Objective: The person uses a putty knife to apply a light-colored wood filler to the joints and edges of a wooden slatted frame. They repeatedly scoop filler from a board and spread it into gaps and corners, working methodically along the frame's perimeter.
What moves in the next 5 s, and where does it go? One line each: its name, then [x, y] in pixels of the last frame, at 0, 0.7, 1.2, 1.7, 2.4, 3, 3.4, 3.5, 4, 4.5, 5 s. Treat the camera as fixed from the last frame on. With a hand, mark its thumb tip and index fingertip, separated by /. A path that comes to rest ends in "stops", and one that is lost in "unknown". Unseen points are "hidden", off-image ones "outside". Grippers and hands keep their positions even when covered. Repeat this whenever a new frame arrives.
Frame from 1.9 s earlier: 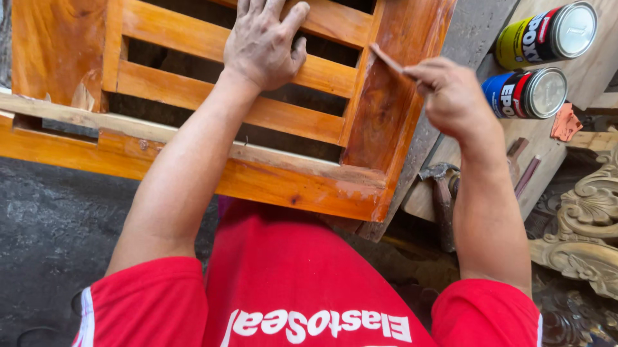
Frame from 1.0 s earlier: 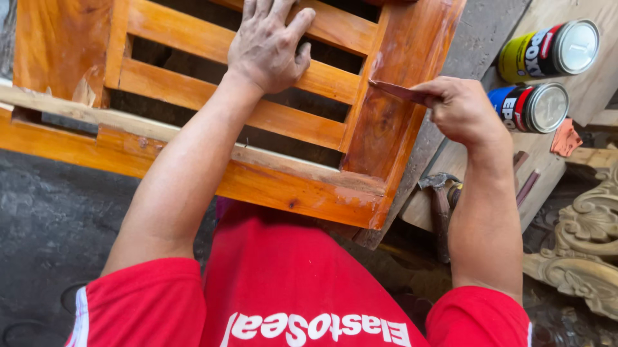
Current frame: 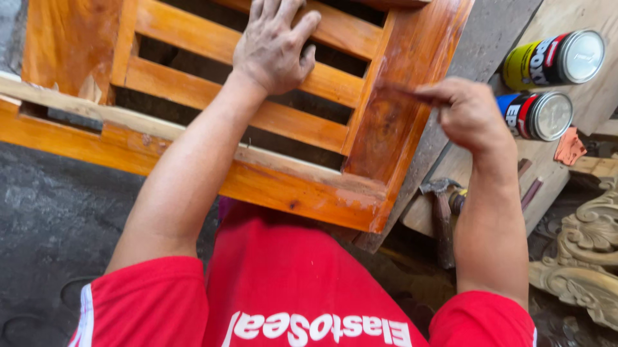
putty knife: [411, 93] [417, 82] outside outside outside [412, 150] [401, 81] [405, 72] [399, 79] [405, 65] [401, 77]
left hand: [309, 46]/[313, 14] [306, 49]/[308, 18] [284, 55]/[283, 34] outside outside outside [307, 40]/outside [308, 38]/outside [306, 33]/outside stops
right hand: [435, 96]/[415, 85] [436, 88]/[420, 78] [345, 5]/outside outside outside [407, 162]/[418, 146] [410, 101]/[412, 83] [411, 91]/[412, 74] [416, 97]/[415, 80] [413, 91]/[414, 73] [420, 97]/[414, 80]

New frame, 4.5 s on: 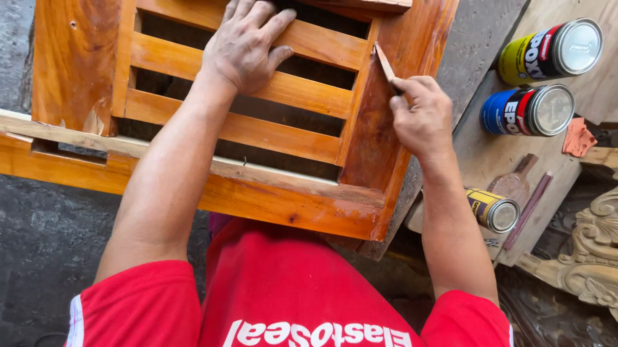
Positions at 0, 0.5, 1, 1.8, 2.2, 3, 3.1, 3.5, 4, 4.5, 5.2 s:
putty knife: [389, 73] [387, 85] [396, 57] [403, 69] [419, 37] [420, 43] [406, 72] [402, 59] [405, 52] [410, 72] outside
left hand: [289, 48]/[289, 10] [290, 47]/[288, 8] [288, 46]/[288, 9] [288, 47]/[287, 7] [291, 44]/[290, 4] [292, 46]/[291, 6] [290, 46]/[290, 4] [289, 47]/[288, 6] [292, 43]/[291, 2] [286, 43]/outside outside
right hand: [399, 99]/[398, 81] [407, 104]/[400, 87] [404, 87]/[403, 66] [421, 78]/[413, 62] [431, 53]/[419, 43] [434, 60]/[424, 50] [433, 66]/[417, 55] [427, 65]/[412, 56] [437, 45]/[422, 35] [431, 78]/[422, 63] outside/[393, 2]

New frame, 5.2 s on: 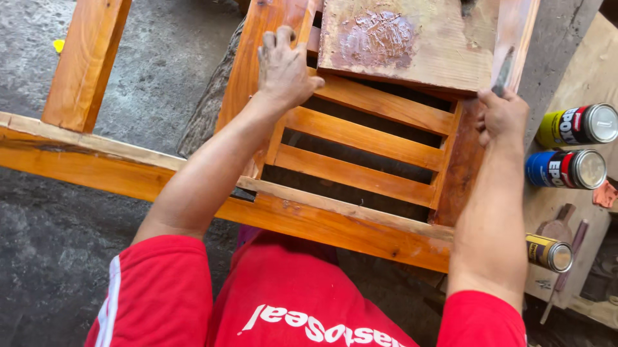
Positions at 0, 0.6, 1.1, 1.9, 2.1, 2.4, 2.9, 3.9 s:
putty knife: [502, 77] [504, 70] [533, 68] hidden hidden hidden hidden [273, 240]
wooden mixing board with filler: [410, 35] [411, 11] [417, 3] [403, 55] [351, 92] [258, 129] [276, 112] [235, 95]
left hand: [323, 82]/[303, 55] [327, 67]/[316, 63] [324, 39]/[325, 43] [266, 85]/[282, 83] [164, 136]/[191, 126] [17, 176]/[66, 155] [103, 103]/[121, 96] [98, 28]/[99, 8]
right hand: [482, 90]/[485, 94] [478, 88]/[482, 93] [514, 70]/[517, 72] [510, 107]/[504, 106] [464, 158]/[457, 161] [365, 217]/[360, 219] [352, 185]/[350, 183] [265, 256]/[277, 242]

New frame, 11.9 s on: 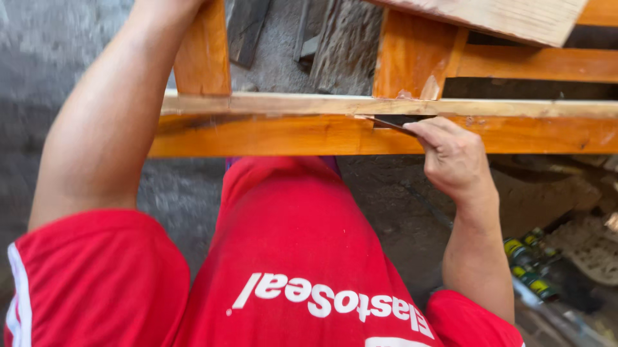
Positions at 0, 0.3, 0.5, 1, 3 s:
putty knife: [398, 127] [444, 82] outside outside outside
right hand: [430, 135]/[415, 123] [456, 104]/[457, 83] [489, 25]/outside outside outside

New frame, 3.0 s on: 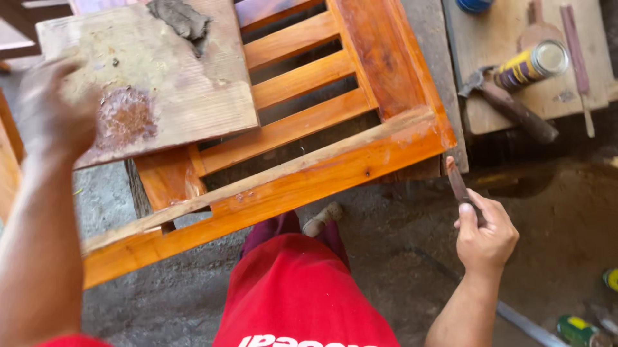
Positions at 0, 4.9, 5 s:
putty knife: [461, 189] [414, 6] outside
left hand: [95, 90]/[77, 69] [305, 8]/outside [302, 6]/outside
right hand: [466, 202]/[470, 188] [434, 11]/outside outside

